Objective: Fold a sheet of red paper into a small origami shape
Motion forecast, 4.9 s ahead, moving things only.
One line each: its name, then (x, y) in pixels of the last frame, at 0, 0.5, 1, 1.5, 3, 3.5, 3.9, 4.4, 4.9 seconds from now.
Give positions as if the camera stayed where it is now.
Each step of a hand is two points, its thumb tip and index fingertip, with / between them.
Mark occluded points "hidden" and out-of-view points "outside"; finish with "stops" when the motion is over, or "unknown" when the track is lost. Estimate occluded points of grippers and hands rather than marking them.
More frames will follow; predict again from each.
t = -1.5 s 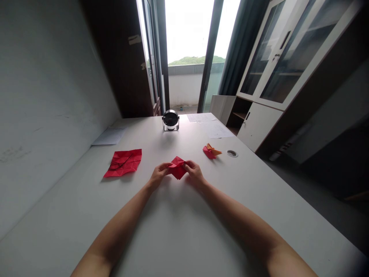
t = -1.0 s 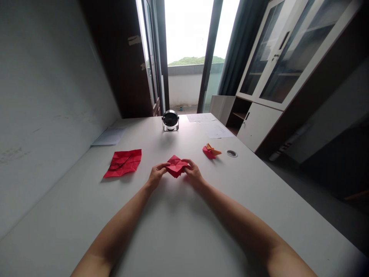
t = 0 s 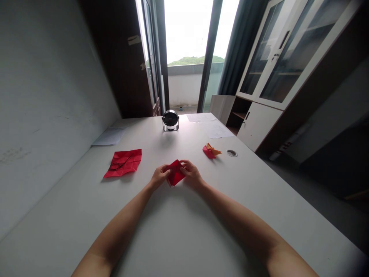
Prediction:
folded red origami paper: (175, 173) (178, 175) (179, 177) (178, 179) (173, 183) (172, 183) (173, 182) (178, 181) (178, 177)
left hand: (173, 170)/(174, 167) (174, 172)/(176, 172) (175, 174)/(176, 174) (175, 175)/(176, 176) (173, 170)/(174, 173) (171, 169)/(171, 170) (172, 169)/(171, 172) stops
right hand: (181, 168)/(180, 163) (182, 167)/(181, 169) (181, 167)/(181, 170) (180, 169)/(180, 170) (178, 175)/(178, 177) (177, 176)/(178, 179) (178, 173)/(180, 177) (179, 171)/(180, 174) (183, 166)/(184, 170)

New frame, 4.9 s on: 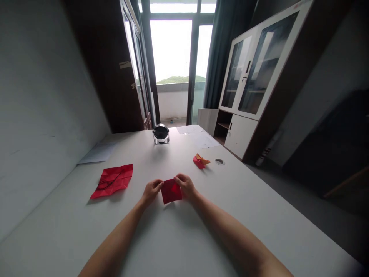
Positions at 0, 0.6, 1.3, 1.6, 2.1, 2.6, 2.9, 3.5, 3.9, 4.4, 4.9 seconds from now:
folded red origami paper: (171, 191) (170, 183) (171, 178) (167, 180) (166, 180) (166, 181) (166, 183) (166, 182) (166, 181) (168, 186) (168, 190)
right hand: (176, 179)/(177, 183) (175, 179)/(175, 182) (178, 173)/(175, 176) (171, 177)/(172, 172) (168, 183)/(165, 182) (169, 182)/(167, 182) (170, 181)/(167, 184) (170, 181)/(168, 185) (171, 180)/(167, 183) (170, 184)/(168, 184) (171, 185)/(165, 184)

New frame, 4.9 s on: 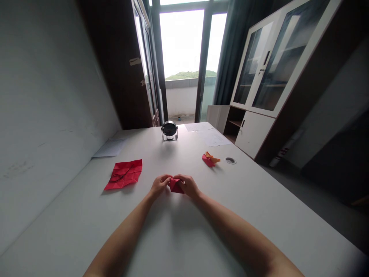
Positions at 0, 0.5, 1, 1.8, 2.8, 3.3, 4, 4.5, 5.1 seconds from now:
folded red origami paper: (176, 185) (173, 185) (170, 183) (174, 178) (175, 175) (173, 175) (175, 179) (175, 186) (176, 188)
left hand: (172, 179)/(174, 179) (169, 177)/(170, 177) (169, 176)/(169, 173) (169, 175)/(167, 168) (171, 178)/(171, 174) (169, 175)/(170, 175) (170, 179)/(173, 174) (172, 179)/(173, 181) (173, 180)/(174, 182)
right hand: (179, 181)/(173, 180) (177, 183)/(171, 182) (175, 184)/(171, 184) (180, 174)/(179, 177) (181, 177)/(179, 176) (178, 177)/(178, 176) (178, 177)/(176, 171) (177, 179)/(174, 179) (176, 180)/(175, 182)

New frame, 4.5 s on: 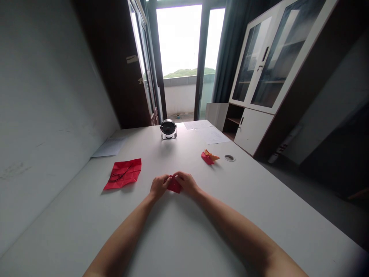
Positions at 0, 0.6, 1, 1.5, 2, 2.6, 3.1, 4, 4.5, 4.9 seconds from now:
folded red origami paper: (174, 185) (175, 186) (176, 184) (172, 174) (173, 177) (173, 178) (172, 180) (172, 180) (172, 181) (173, 183)
left hand: (171, 178)/(173, 180) (172, 178)/(173, 180) (171, 178)/(172, 180) (167, 173)/(167, 175) (169, 176)/(170, 171) (172, 177)/(174, 177) (171, 177)/(173, 179) (170, 175)/(171, 177) (168, 175)/(170, 180) (169, 175)/(170, 182)

